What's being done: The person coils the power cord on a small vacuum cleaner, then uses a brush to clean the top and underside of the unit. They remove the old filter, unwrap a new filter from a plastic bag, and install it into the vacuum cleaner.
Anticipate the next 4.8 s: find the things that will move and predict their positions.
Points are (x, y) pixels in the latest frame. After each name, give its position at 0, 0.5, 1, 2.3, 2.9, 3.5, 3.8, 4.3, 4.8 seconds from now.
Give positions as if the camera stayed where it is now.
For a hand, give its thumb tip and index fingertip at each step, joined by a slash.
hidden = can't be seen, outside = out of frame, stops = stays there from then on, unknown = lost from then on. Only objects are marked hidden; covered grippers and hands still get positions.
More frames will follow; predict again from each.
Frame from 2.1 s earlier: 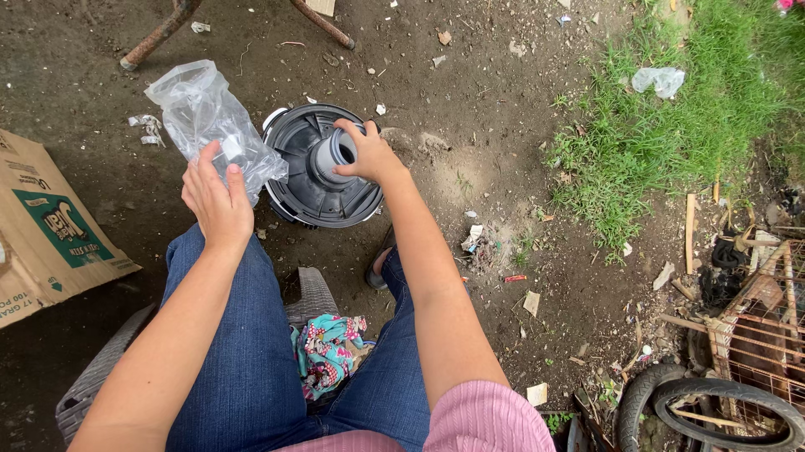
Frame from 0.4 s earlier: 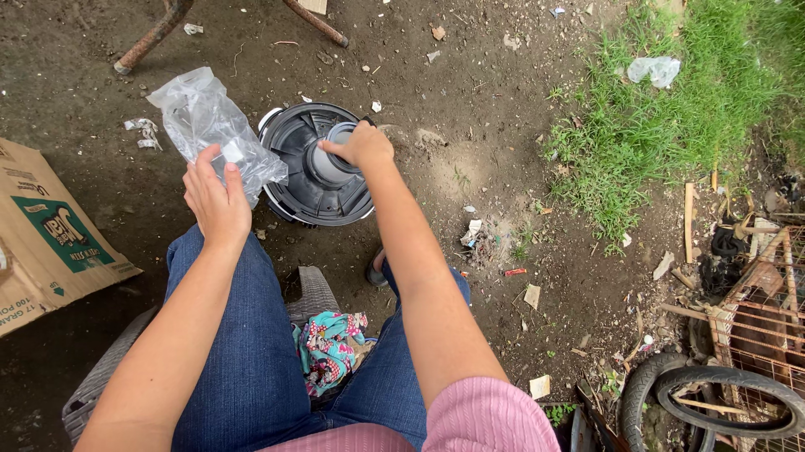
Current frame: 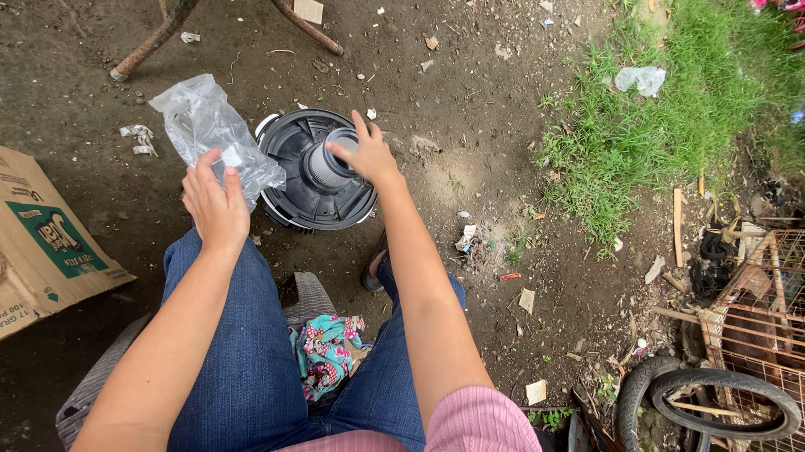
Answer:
clear plastic bag: (215, 136) (215, 137) (214, 138) (219, 141) (221, 143) (225, 142) (225, 142) (207, 129) (173, 108)
left hand: (232, 169)/(217, 153) (231, 170)/(217, 154) (231, 170)/(217, 155) (233, 171)/(221, 158) (232, 171)/(222, 160) (239, 170)/(229, 159) (238, 168)/(228, 157) (228, 156)/(209, 140) (214, 143)/(166, 110)
right hand: (319, 144)/(356, 107) (356, 188)/(322, 137) (364, 157)/(306, 153) (342, 188)/(317, 128) (321, 174)/(340, 121) (315, 155)/(364, 119) (370, 138)/(395, 127) (353, 242)/(363, 231) (346, 237)/(353, 226)

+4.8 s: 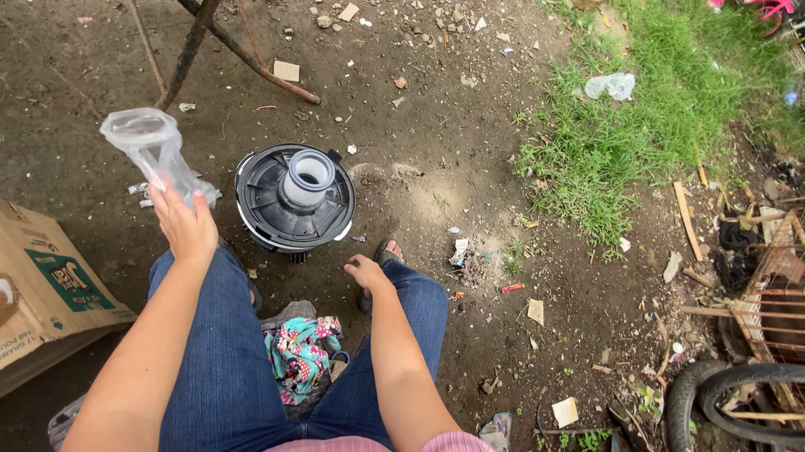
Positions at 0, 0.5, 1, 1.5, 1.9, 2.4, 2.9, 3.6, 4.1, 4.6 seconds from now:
clear plastic bag: (156, 153) outside outside outside hidden hidden hidden hidden hidden hidden
red and black brush: hidden hidden hidden hidden hidden hidden hidden hidden outside (435, 60)
left hand: (200, 184)/(156, 161) outside (35, 262)/outside (121, 235)/(78, 232) (330, 207)/(323, 154) (332, 205)/(319, 167) (328, 212)/(319, 169) (324, 210)/(314, 171) (347, 201)/(338, 166) (342, 228)/(323, 180)
right hand: (335, 262)/(343, 252) (332, 253)/(337, 248) (335, 265)/(341, 259) (328, 268)/(335, 261) (323, 260)/(330, 250) (327, 233)/(332, 235) (319, 230)/(334, 228) (359, 190)/(369, 190) outside (411, 64)/(421, 53)

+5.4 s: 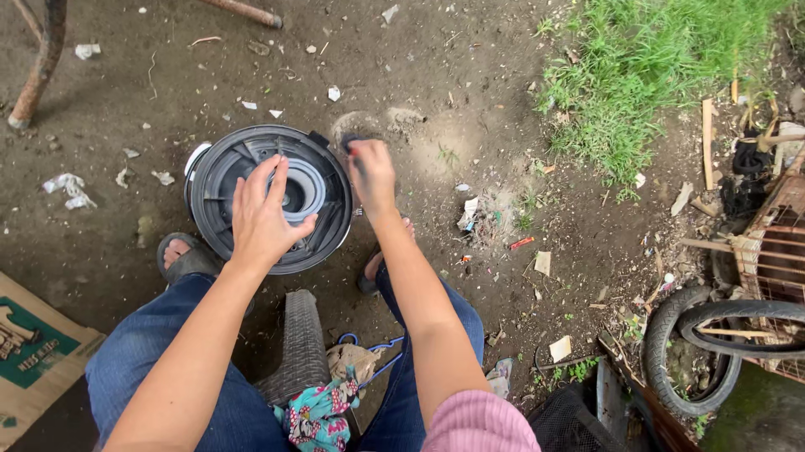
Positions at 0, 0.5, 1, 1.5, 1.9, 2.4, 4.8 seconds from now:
red and black brush: (357, 153) (344, 190) (350, 189) (346, 228) (318, 232) (309, 242) hidden
left hand: (312, 220)/(285, 159) (312, 220)/(284, 159) (314, 222)/(287, 161) (318, 218)/(287, 157) (321, 214)/(289, 154) (306, 197)/(294, 153) (291, 172)/(288, 145)
right hand: (337, 161)/(336, 149) (323, 188)/(333, 170) (325, 195)/(339, 185) (311, 229)/(319, 221) (295, 243)/(304, 235) (278, 255)/(278, 233) unknown

